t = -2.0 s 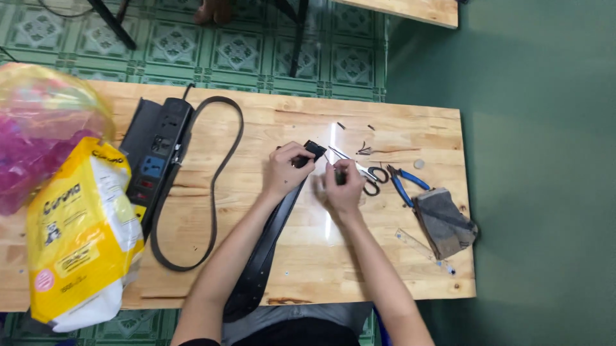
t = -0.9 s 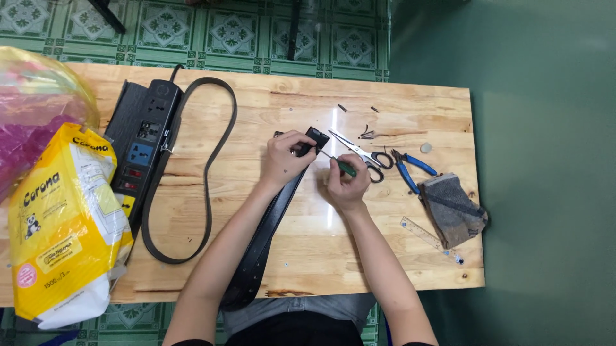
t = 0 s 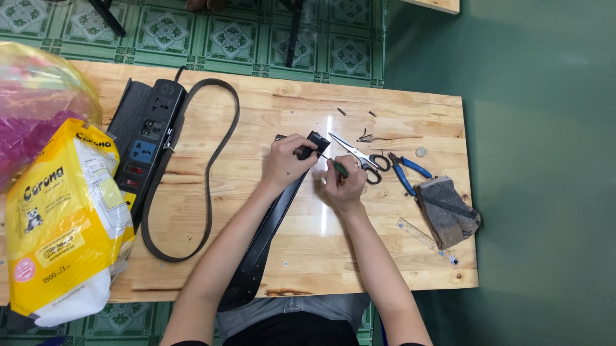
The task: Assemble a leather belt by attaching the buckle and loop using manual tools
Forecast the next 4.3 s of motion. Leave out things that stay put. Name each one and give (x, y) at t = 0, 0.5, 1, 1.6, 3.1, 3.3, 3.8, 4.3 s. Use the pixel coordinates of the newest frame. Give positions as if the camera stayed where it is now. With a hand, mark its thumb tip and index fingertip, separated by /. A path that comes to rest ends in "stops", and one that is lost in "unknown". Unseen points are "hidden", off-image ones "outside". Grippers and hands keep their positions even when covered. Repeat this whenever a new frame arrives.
right hand: (328, 162)/(334, 161) (325, 168)/(321, 163) (330, 175)/(329, 157) (332, 170)/(329, 162) (329, 173)/(330, 160) (332, 168)/(329, 158) (330, 166)/(329, 161) (330, 166)/(328, 164)

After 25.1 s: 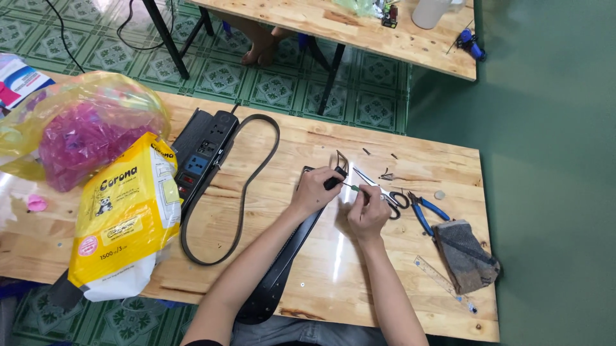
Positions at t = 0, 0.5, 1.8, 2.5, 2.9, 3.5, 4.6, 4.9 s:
black leather belt with metal buckle: (300, 235) (300, 234) (300, 234) (300, 235) (298, 235) (298, 249) stops
small green-handled screwdriver: (357, 188) (353, 191) (356, 191) (359, 190) (360, 192) (359, 202) stops
left hand: (340, 183)/(342, 180) (337, 184)/(341, 180) (334, 179)/(338, 178) (333, 181)/(337, 180) (334, 183)/(336, 181) (334, 196)/(336, 195) stops
right hand: (360, 191)/(360, 187) (356, 194)/(351, 182) (354, 191)/(357, 190) (358, 184)/(366, 197) (356, 189)/(361, 191) (357, 199)/(360, 202) stops

